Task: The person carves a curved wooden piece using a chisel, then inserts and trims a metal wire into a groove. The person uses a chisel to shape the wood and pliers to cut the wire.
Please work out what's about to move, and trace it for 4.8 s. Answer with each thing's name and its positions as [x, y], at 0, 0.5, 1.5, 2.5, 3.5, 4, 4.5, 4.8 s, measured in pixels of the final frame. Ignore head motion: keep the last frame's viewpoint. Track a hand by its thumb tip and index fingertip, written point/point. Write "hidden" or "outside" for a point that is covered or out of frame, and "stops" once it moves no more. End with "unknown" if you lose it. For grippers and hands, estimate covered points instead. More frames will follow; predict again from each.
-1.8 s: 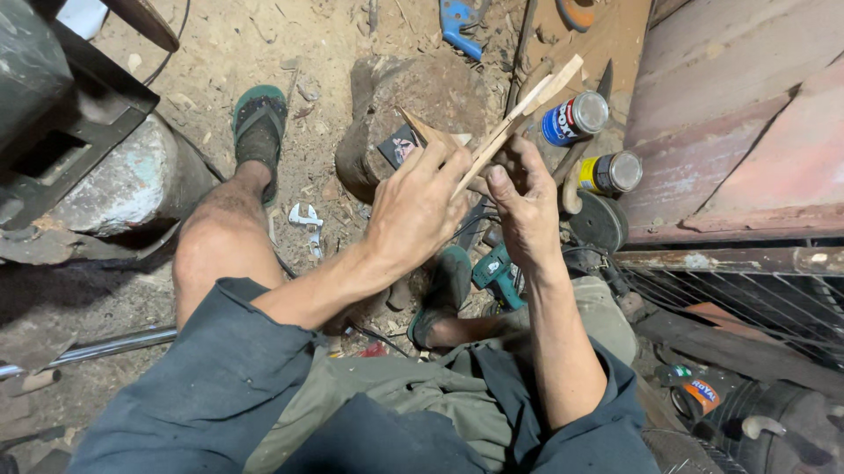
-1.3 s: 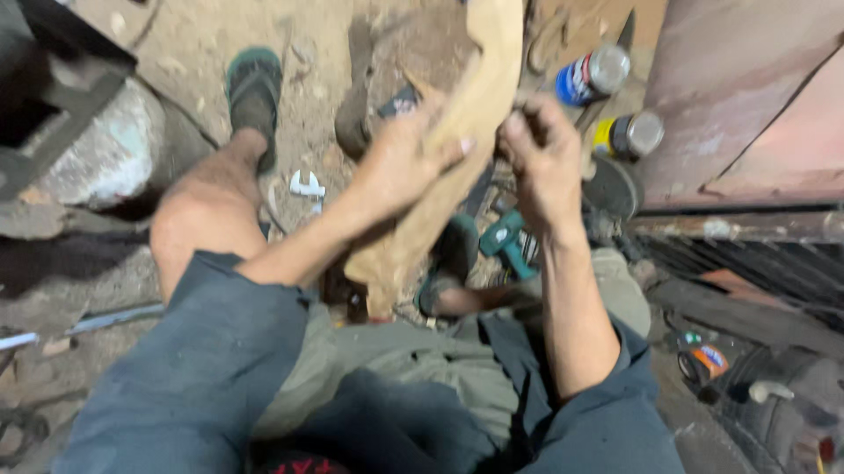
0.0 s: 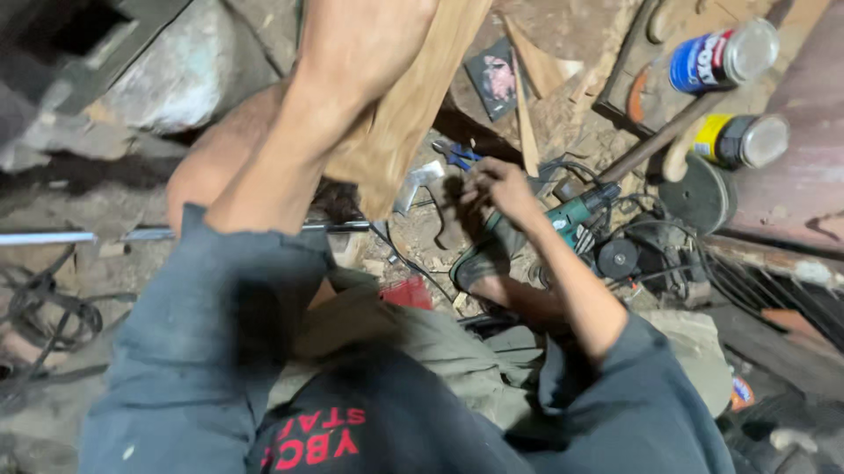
curved carved wooden piece: [429, 73] [400, 74] [550, 188] [520, 211] [543, 154] [558, 150] stops
bent metal wire: hidden hidden [625, 190] [618, 190] [584, 188] [578, 167] [567, 239] [564, 240]
right hand: [481, 180]/[470, 180] [530, 199]/[531, 198] [593, 196]/[584, 185] [589, 186]/[583, 200] [586, 187]/[586, 173] [582, 180]/[585, 171] [592, 176]/[572, 184] [590, 176]/[569, 184]

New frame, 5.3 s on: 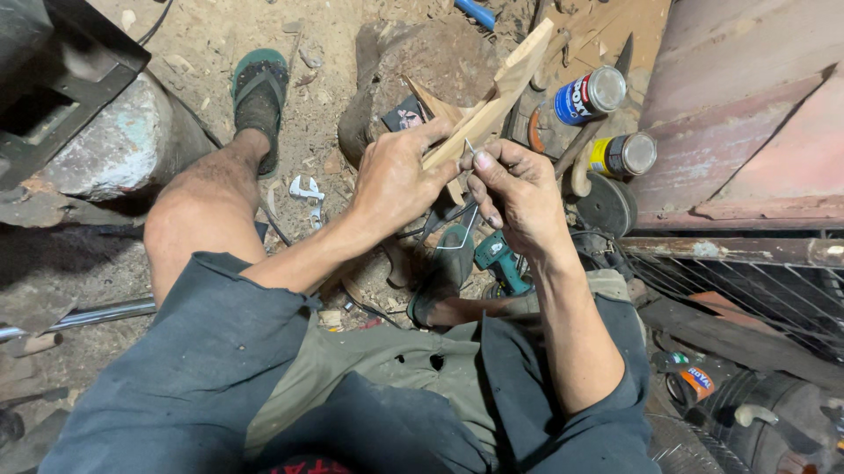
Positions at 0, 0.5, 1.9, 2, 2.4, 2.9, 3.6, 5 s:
curved carved wooden piece: [452, 145] [465, 134] [458, 128] [451, 130] [449, 126] [450, 129] [496, 130] [493, 159]
bent metal wire: [473, 213] [470, 212] [468, 209] [458, 145] [466, 207] [465, 207] hidden [510, 232]
left hand: [454, 162]/[457, 132] [445, 168]/[450, 145] [439, 158]/[448, 128] [438, 158]/[444, 130] [435, 157]/[442, 127] [430, 159]/[437, 134] [482, 189]/[502, 118] [490, 185]/[511, 143]
right hand: [480, 156]/[468, 166] [471, 159]/[465, 159] [469, 151]/[468, 158] [477, 172]/[470, 161] [466, 159]/[467, 160] [460, 153]/[457, 164] [513, 180]/[508, 157] [528, 167]/[523, 162]

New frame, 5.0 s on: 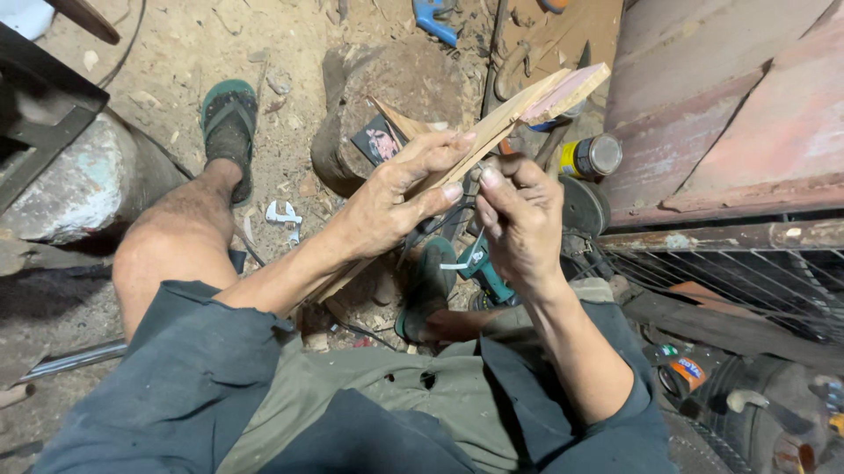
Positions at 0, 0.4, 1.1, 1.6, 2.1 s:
bent metal wire: [479, 237] [476, 236] [472, 234] [469, 230] [468, 203]
left hand: [454, 194]/[471, 152] [447, 192]/[462, 154] [450, 211]/[458, 177] stops

